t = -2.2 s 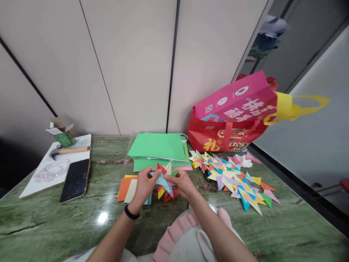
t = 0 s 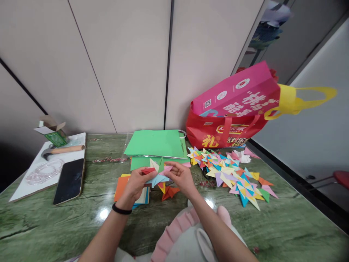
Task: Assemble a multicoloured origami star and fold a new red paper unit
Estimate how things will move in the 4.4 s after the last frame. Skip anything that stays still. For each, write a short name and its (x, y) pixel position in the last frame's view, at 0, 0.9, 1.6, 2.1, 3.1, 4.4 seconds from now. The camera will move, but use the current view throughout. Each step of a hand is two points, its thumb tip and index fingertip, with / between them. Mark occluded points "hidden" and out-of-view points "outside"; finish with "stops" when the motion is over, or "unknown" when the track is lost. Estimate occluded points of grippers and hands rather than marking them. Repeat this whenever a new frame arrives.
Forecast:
multicoloured origami star: (160, 174) (160, 176) (159, 174) (159, 173) (160, 186) (161, 176)
left hand: (158, 172)/(155, 173) (160, 174)/(157, 174) (158, 172)/(154, 172) (157, 171)/(153, 171) (161, 184)/(156, 180) (162, 174)/(160, 176)
right hand: (164, 173)/(164, 164) (163, 174)/(164, 166) (165, 172)/(166, 160) (166, 170)/(166, 167) (159, 187)/(163, 177) (161, 176)/(162, 171)

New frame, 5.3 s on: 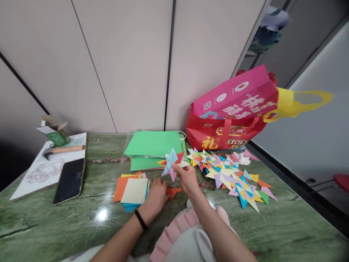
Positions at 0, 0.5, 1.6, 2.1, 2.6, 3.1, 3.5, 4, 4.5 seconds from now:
multicoloured origami star: (172, 163) (176, 161) (166, 168) (167, 168) (166, 168) (166, 169) stops
orange folded paper unit: (162, 182) (159, 177) (153, 172) (154, 173) (154, 173) (154, 174) (155, 174) (157, 176) (158, 177)
right hand: (172, 166)/(175, 161) (175, 163)/(178, 161) (167, 170)/(170, 170) (168, 169)/(170, 169) (168, 169)/(170, 170) (167, 170)/(170, 170) (167, 171)/(169, 172) (165, 172)/(169, 175) (163, 175)/(166, 173)

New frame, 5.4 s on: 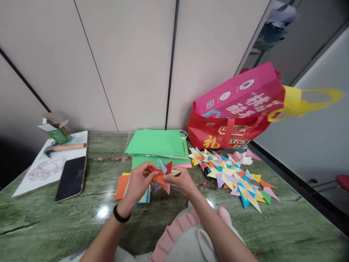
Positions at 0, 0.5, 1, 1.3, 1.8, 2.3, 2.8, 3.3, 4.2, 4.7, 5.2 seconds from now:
left hand: (159, 172)/(156, 170) (161, 172)/(155, 173) (160, 174)/(159, 171) (161, 174)/(159, 173) (159, 175)/(157, 173) (155, 176)/(156, 177) (155, 176)/(153, 178) (154, 176)/(155, 176) (152, 175)/(153, 176) (154, 175)/(152, 177) (154, 176)/(159, 176)

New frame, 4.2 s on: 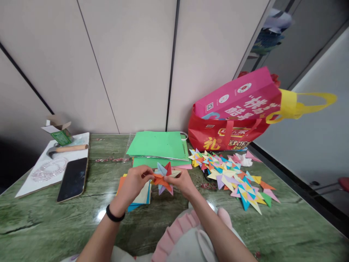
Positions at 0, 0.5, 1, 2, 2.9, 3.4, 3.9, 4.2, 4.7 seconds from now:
left hand: (153, 176)/(154, 177) (155, 176)/(153, 178) (155, 177)/(159, 176) (156, 174)/(159, 176) (159, 174)/(158, 176) (161, 173)/(158, 174) (163, 173)/(158, 168) (164, 175)/(158, 174) (161, 172)/(157, 172)
right hand: (164, 178)/(169, 177) (163, 179)/(167, 178) (164, 179)/(167, 178) (163, 180)/(168, 180) (162, 181)/(163, 179) (162, 181)/(162, 178) (163, 179)/(165, 176) (162, 182)/(163, 175) (162, 184)/(161, 176)

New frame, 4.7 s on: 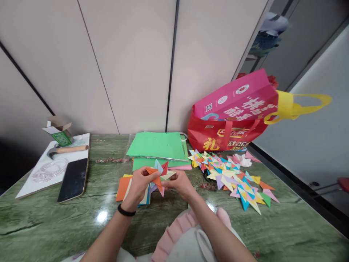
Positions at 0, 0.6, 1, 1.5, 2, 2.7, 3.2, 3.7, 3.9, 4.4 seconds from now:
multicoloured origami star: (160, 178) (159, 182) (159, 184) (160, 183) (160, 185) (160, 183) (160, 183) (164, 175) (166, 169) (166, 169)
orange folded paper unit: (156, 179) (155, 180) (155, 184) (156, 181) (156, 183) (156, 181) (156, 181) (163, 169) (167, 164) (168, 164)
left hand: (161, 173)/(157, 172) (162, 178)/(157, 176) (162, 183)/(159, 175) (159, 173)/(158, 169) (160, 175)/(159, 172) (159, 173)/(157, 166) (159, 174)/(158, 167) (154, 164)/(156, 163) (163, 173)/(161, 166) (165, 173)/(166, 168)
right hand: (162, 184)/(161, 176) (162, 182)/(161, 177) (161, 184)/(162, 181) (161, 185)/(163, 180) (161, 186)/(162, 180) (161, 182)/(159, 177) (161, 182)/(161, 179) (167, 172)/(166, 169) (170, 168)/(170, 167) (169, 169)/(170, 167)

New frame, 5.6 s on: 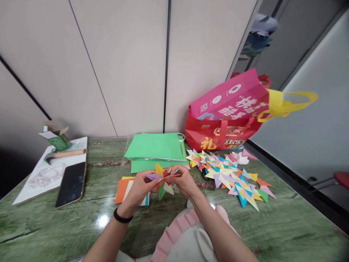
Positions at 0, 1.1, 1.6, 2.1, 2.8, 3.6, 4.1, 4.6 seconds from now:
orange folded paper unit: (164, 177) (168, 168) (166, 168) (166, 169) stops
left hand: (164, 178)/(163, 180) (161, 177)/(161, 176) (157, 176)/(165, 177) (161, 177)/(168, 169) (160, 182)/(171, 173) (161, 174)/(159, 178) (160, 174)/(158, 177) (159, 174)/(157, 172)

